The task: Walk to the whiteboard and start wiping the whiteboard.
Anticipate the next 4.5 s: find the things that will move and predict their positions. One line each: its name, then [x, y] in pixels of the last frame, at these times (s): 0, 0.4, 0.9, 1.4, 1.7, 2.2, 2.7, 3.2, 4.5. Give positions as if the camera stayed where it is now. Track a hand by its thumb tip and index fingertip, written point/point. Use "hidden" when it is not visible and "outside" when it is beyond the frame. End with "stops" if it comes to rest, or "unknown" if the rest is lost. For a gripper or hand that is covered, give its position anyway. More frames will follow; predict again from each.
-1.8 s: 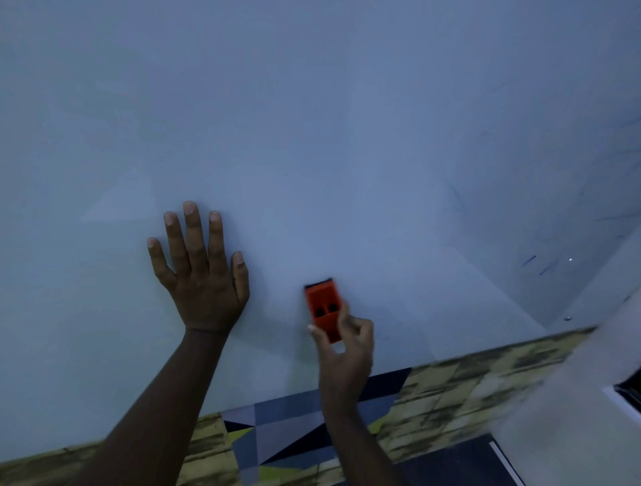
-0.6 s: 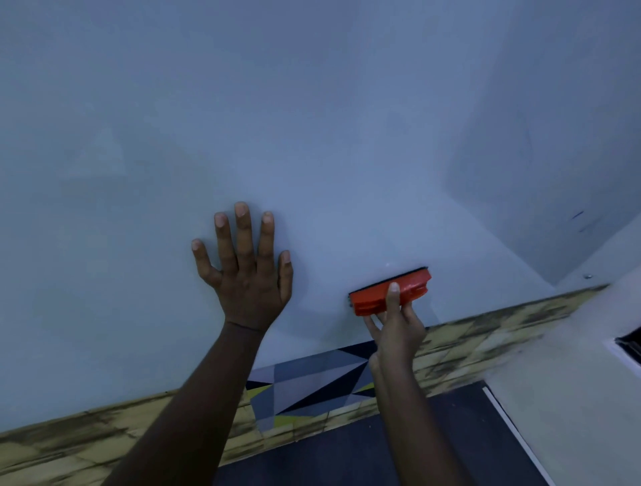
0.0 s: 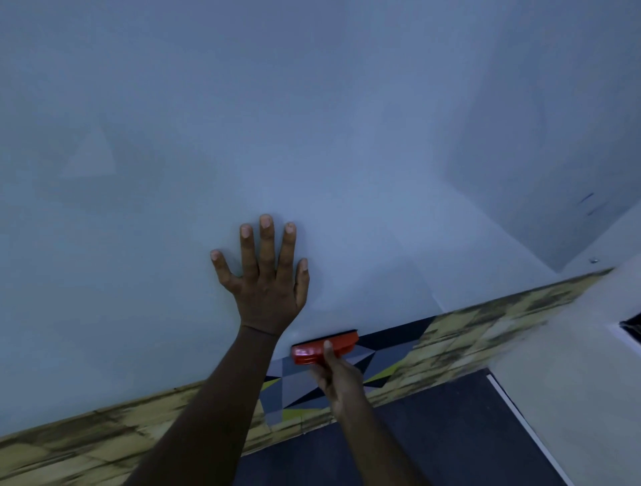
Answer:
red whiteboard eraser: [324, 347] [346, 309] [381, 306] [434, 305] [530, 228] [394, 275] [542, 242] [501, 179] outside
left hand: [298, 256]/[280, 223] [296, 265]/[282, 232] [297, 276]/[283, 244] [294, 294]/[283, 261] [292, 291]/[282, 258] [300, 269]/[294, 235] [354, 226]/[354, 200] [404, 206]/[404, 176] [435, 101]/[438, 21]
right hand: [316, 348]/[311, 358] [352, 303]/[350, 313] [384, 299]/[380, 308] [438, 301]/[439, 307] [530, 226]/[530, 225] [389, 292]/[402, 249] [560, 228]/[544, 235] [484, 200]/[511, 169] outside

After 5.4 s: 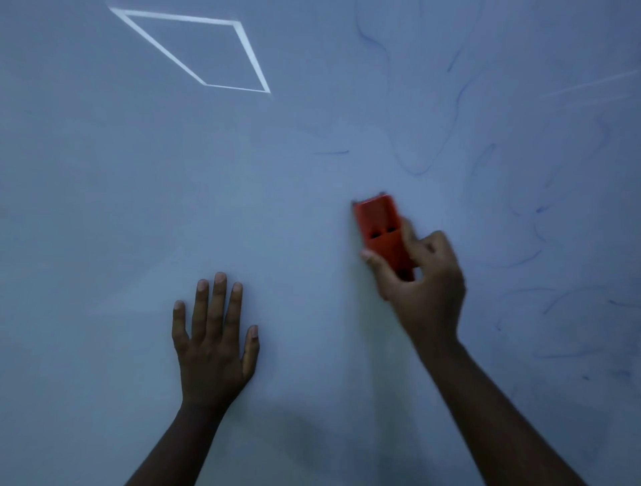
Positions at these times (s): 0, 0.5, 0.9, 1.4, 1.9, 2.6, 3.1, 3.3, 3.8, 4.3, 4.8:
red whiteboard eraser: [386, 238] [313, 259] [439, 166] [288, 169] [413, 54] [400, 32] outside outside outside outside outside
left hand: [246, 323]/[227, 285] [239, 284]/[221, 248] [224, 150]/[195, 82] [214, 151]/[187, 87] [197, 149]/[173, 90] [211, 38]/outside [226, 44]/outside [226, 47]/outside outside outside outside
right hand: [374, 249]/[408, 218] [305, 278]/[330, 238] [424, 170]/[459, 142] [278, 178]/[306, 139] [400, 46]/[444, 29] [397, 46]/[440, 5] outside outside outside outside outside

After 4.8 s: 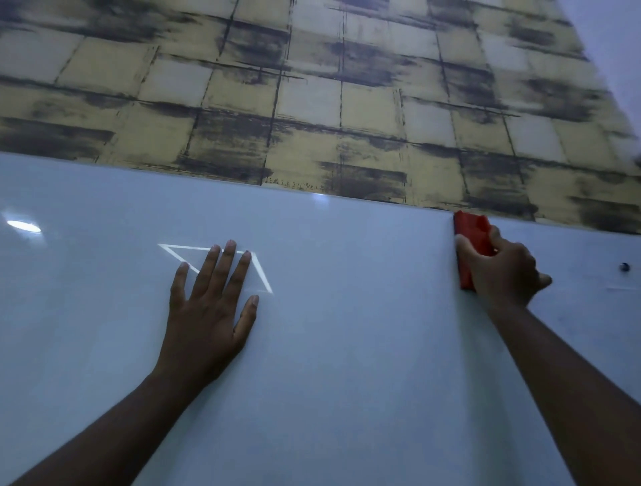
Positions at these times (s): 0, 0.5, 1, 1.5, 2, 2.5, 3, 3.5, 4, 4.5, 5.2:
red whiteboard eraser: [475, 248] [377, 295] [512, 312] [405, 414] [532, 417] outside outside outside outside outside outside
left hand: [248, 298]/[237, 253] [325, 333]/[308, 289] [321, 347]/[308, 302] [319, 375]/[310, 327] [321, 438]/[309, 378] outside/[325, 456] outside outside outside outside outside
right hand: [465, 235]/[495, 229] [370, 305]/[388, 270] [501, 310]/[523, 285] [401, 434]/[413, 379] [517, 422]/[542, 387] outside outside/[593, 457] outside outside outside outside

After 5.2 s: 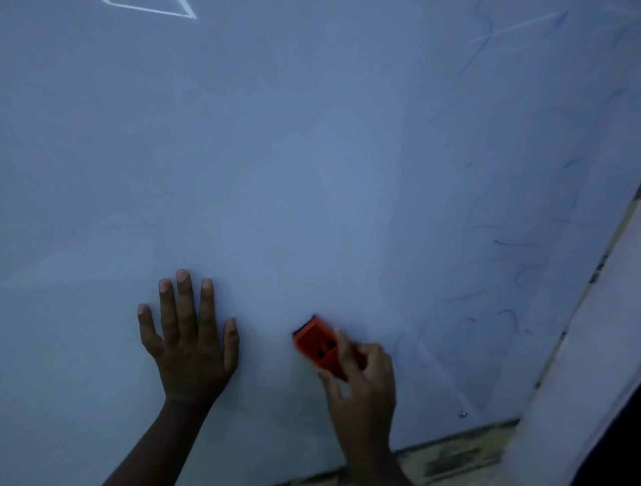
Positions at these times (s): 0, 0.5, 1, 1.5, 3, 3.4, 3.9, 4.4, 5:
red whiteboard eraser: [329, 350] [419, 362] [342, 363] [358, 444] [243, 475] outside [323, 412] [426, 425] [452, 374]
left hand: [224, 318]/[193, 282] [230, 336]/[204, 302] [233, 348]/[210, 315] [237, 358]/[216, 326] [178, 407]/[147, 372] [131, 430]/[107, 394] [216, 414]/[211, 379] [356, 378]/[350, 351] [365, 377]/[358, 350]
right hand: [322, 371]/[342, 334] [417, 360]/[438, 354] [331, 372]/[357, 360] [359, 437]/[358, 447] [236, 475]/outside outside [327, 409]/[325, 416] [429, 415]/[420, 438] [442, 378]/[443, 377]

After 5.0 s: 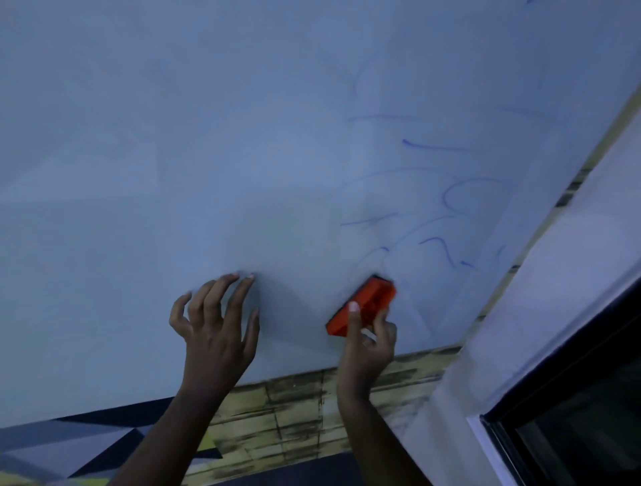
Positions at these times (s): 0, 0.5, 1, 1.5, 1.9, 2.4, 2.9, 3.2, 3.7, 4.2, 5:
red whiteboard eraser: [361, 306] [407, 306] [295, 300] [449, 255] [332, 261] [492, 196] [349, 192] [502, 145] [300, 170] [587, 12] outside
left hand: [249, 306]/[240, 277] [221, 274]/[214, 241] [231, 274]/[220, 239] [257, 227]/[234, 196] [256, 236]/[236, 196] [259, 238]/[238, 198] [248, 230]/[236, 192] [206, 133]/[160, 65] [206, 140]/[161, 72] [206, 141]/[164, 77] outside
right hand: [344, 309]/[354, 308] [406, 300]/[406, 305] [281, 309]/[313, 286] [446, 252]/[455, 257] [319, 276]/[346, 243] [486, 185]/[494, 188] [333, 211]/[365, 168] [496, 132]/[551, 112] [287, 192]/[296, 125] outside outside

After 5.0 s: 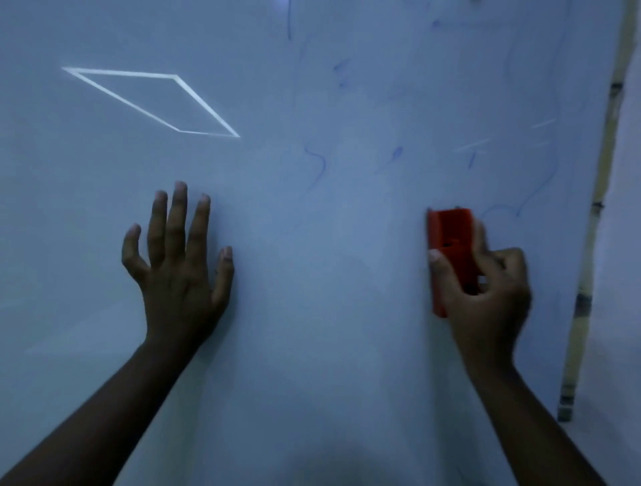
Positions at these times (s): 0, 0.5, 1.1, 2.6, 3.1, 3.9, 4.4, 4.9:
red whiteboard eraser: [453, 259] [281, 249] [458, 161] [237, 74] outside outside [442, 29] [522, 19]
left hand: [217, 249]/[194, 202] [219, 253]/[198, 202] [209, 226]/[189, 177] [199, 97]/[174, 31] [207, 53]/outside [205, 56]/outside [291, 66]/outside [387, 68]/[376, 6]
right hand: [447, 251]/[491, 222] [270, 258]/[299, 210] [448, 149]/[495, 121] [233, 77]/[255, 18] outside outside [439, 36]/outside [513, 22]/outside

